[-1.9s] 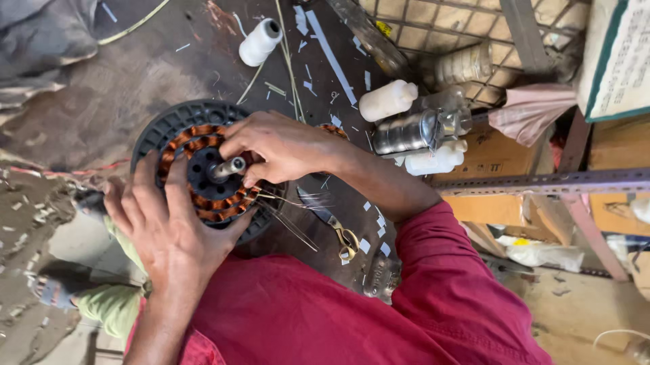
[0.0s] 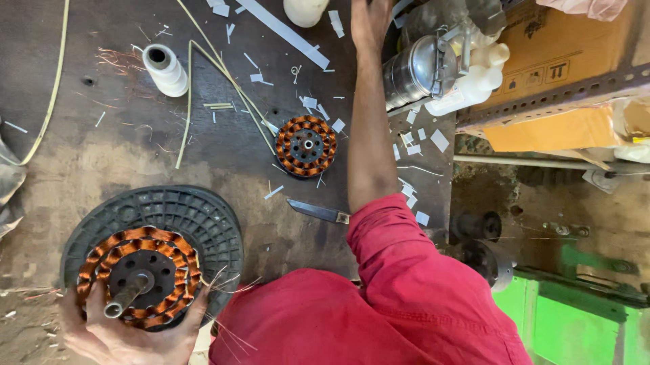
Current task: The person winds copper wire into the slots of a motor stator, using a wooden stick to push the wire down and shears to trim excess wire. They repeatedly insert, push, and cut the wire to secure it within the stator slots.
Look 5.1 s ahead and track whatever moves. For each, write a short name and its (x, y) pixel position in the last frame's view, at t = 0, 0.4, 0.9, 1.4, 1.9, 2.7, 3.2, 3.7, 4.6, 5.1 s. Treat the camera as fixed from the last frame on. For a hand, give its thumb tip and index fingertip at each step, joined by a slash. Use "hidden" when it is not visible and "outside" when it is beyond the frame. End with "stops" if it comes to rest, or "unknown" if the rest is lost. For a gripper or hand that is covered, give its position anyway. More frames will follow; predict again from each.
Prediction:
brass-handled shears: (335, 216) (335, 216) (335, 216) (335, 216) (335, 216) (325, 220) (322, 218) (304, 232) stops
white insulation paper strip: hidden (388, 19) (362, 34) (324, 79) (299, 145) (267, 231) (264, 215) (274, 220) stops
left hand: (199, 282)/(100, 290) (197, 281)/(98, 288) (198, 282)/(102, 289) (191, 283)/(85, 290) (293, 328)/(267, 318) (269, 232)/(265, 220) (265, 222)/(260, 213) (273, 225)/(270, 219) (266, 228)/(259, 220) (269, 227)/(263, 220)
right hand: (350, 11)/outside (363, 53)/(375, 30) (370, 22)/(380, 23) (337, 92)/(341, 77) (297, 288)/(292, 287) (353, 252)/(344, 236) (347, 247)/(352, 250) (323, 260)/(331, 254) (328, 261)/(335, 258) (316, 266)/(321, 255)

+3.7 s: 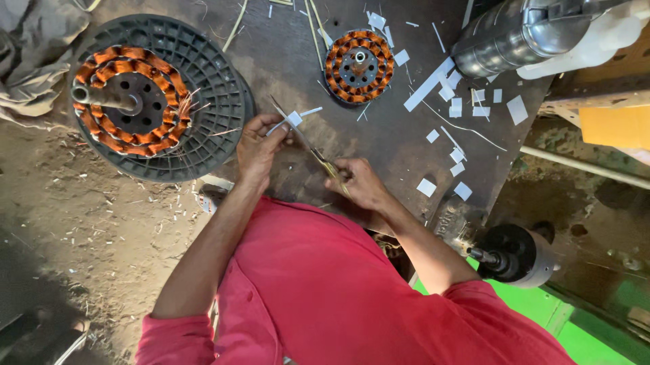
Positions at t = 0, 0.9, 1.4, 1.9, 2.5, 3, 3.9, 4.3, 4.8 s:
brass-handled shears: (321, 158) (321, 162) (318, 160) (329, 163) (324, 166) (321, 165) (285, 145) stops
left hand: (284, 126)/(283, 120) (275, 124)/(272, 117) (280, 127)/(277, 120) (281, 125)/(277, 116) (280, 129)/(279, 121) (283, 130)/(282, 124) (287, 167)/(285, 163) (253, 190)/(255, 184) (231, 199)/(229, 190)
right hand: (327, 183)/(338, 181) (332, 187)/(341, 188) (316, 185)/(327, 179) (335, 185)/(344, 186) (334, 187)/(341, 189) (317, 189)/(335, 183) (291, 168)/(289, 160) (262, 193)/(258, 186) (252, 186)/(252, 186)

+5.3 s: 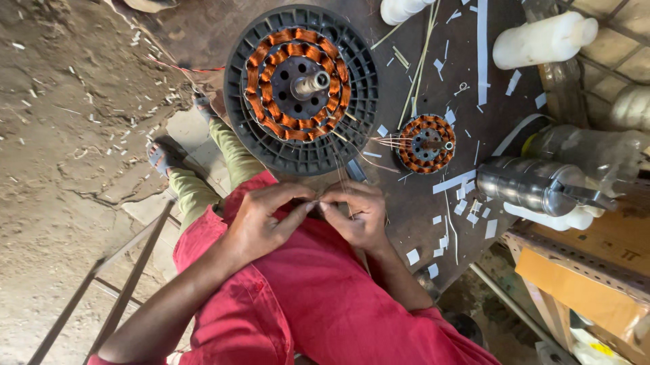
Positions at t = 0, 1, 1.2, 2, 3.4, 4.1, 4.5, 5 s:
small white paper piece: (367, 110) (367, 110) (367, 110) (367, 110) (367, 110) (361, 96) (360, 91) (358, 82)
left hand: (309, 208)/(310, 192) (241, 164)/(237, 152) (240, 162)/(237, 152) (241, 164)/(238, 153) (260, 180)/(258, 163) (254, 185)/(252, 171) (248, 182)/(245, 167) (302, 134)/(261, 31)
right hand: (326, 201)/(326, 195) (343, 128)/(342, 114) (342, 130)/(341, 115) (347, 138)/(354, 117) (386, 119)/(385, 111) (376, 97)/(372, 85) (368, 103)/(370, 93) (353, 84)/(354, 72)

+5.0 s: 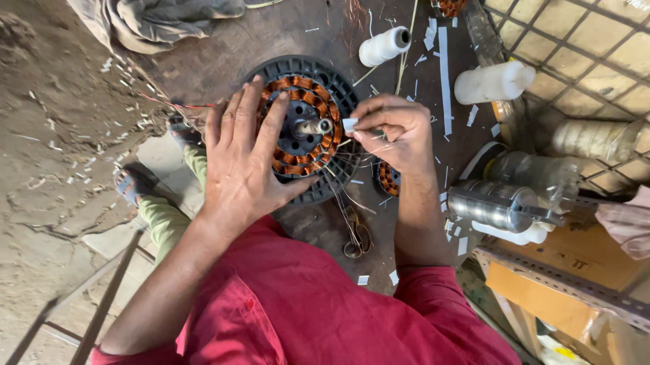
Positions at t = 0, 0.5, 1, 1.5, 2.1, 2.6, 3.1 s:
left hand: (310, 180)/(279, 93) (304, 167)/(283, 95) (309, 164)/(291, 96) (318, 166)/(304, 107) (304, 172)/(289, 111) (319, 177)/(293, 107) (316, 176)/(295, 105)
right hand: (356, 133)/(357, 123) (344, 143)/(355, 122) (345, 140)/(349, 124) (358, 143)/(352, 136) (362, 171)/(361, 160) (361, 173)/(357, 164) (360, 175)/(355, 164)

